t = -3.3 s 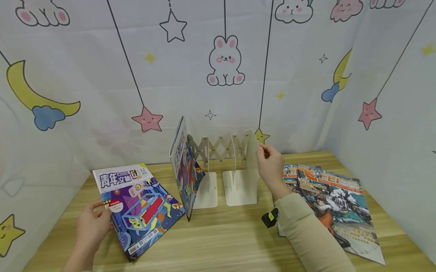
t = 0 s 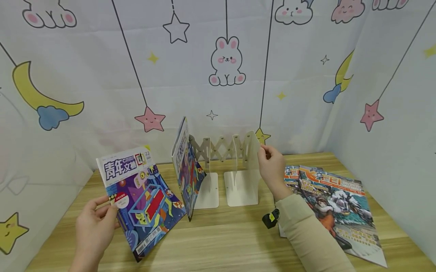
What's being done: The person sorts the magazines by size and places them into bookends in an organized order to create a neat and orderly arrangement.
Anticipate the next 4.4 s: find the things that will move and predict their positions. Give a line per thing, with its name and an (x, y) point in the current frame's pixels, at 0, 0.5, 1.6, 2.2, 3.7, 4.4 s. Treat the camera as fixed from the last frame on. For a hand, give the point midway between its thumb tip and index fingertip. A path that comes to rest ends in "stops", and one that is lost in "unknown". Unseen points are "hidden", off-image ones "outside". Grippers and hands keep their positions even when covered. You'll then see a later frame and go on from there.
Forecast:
purple illustrated magazine with white header: (140, 201) (140, 200) (139, 195) (137, 194) (132, 196) (125, 199)
left hand: (112, 198) (112, 197) (113, 196) (110, 198) (98, 208) (83, 216)

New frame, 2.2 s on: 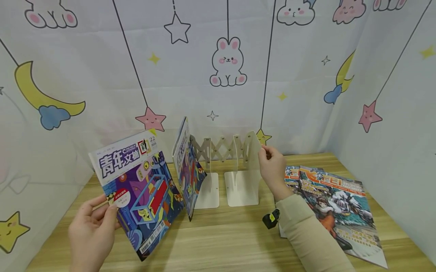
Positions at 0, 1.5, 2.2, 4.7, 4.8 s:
purple illustrated magazine with white header: (138, 193) (133, 196) (126, 199) (147, 197) (152, 197)
left hand: (111, 198) (99, 208) (84, 215) (98, 217) (104, 216)

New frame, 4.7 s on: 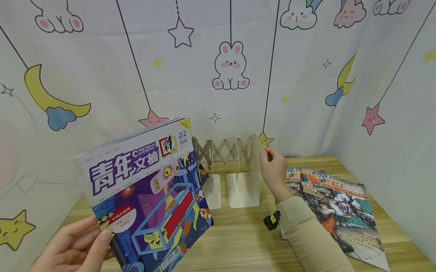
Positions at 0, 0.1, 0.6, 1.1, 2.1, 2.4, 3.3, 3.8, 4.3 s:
purple illustrated magazine with white header: (150, 196) (155, 196) (165, 190) (171, 185) (178, 183) (178, 183) (185, 180) stops
left hand: (103, 215) (109, 214) (128, 208) (139, 205) (150, 203) (152, 202) (161, 198) (164, 198) (167, 197)

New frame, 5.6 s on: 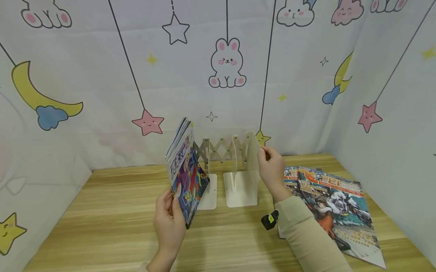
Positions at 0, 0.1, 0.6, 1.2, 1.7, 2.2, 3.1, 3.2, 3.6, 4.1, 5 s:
purple illustrated magazine with white header: (187, 175) (187, 175) (187, 174) (188, 175) (190, 176) (192, 175) (192, 175) (192, 175) (194, 176) (196, 183) (185, 167)
left hand: (171, 192) (171, 192) (173, 191) (173, 189) (175, 188) (179, 188) (179, 185) (178, 185) (177, 182) (175, 164) (169, 165)

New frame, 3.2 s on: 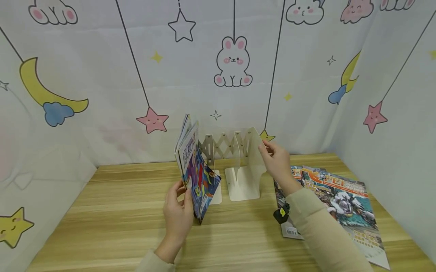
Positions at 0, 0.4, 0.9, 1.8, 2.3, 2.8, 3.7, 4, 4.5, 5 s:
purple illustrated magazine with white header: (197, 174) (199, 175) (201, 183) (190, 166) (195, 162) (195, 166) (196, 173) stops
left hand: (183, 184) (182, 181) (180, 164) (175, 164) (182, 162) (184, 164) (178, 161) (181, 160) (183, 158) (185, 159)
right hand: (256, 142) (258, 145) (259, 147) (259, 147) (258, 149) (260, 151) (272, 150) (275, 152) (286, 156) (289, 166)

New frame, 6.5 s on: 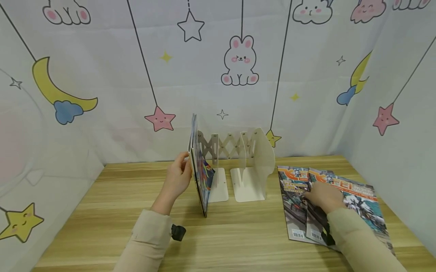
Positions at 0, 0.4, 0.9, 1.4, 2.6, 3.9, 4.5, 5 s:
comic magazines with orange title and purple back: (356, 209) (361, 209) (362, 209) (357, 206) (325, 209) (316, 200) stops
right hand: (303, 198) (307, 193) (312, 195) (317, 194) stops

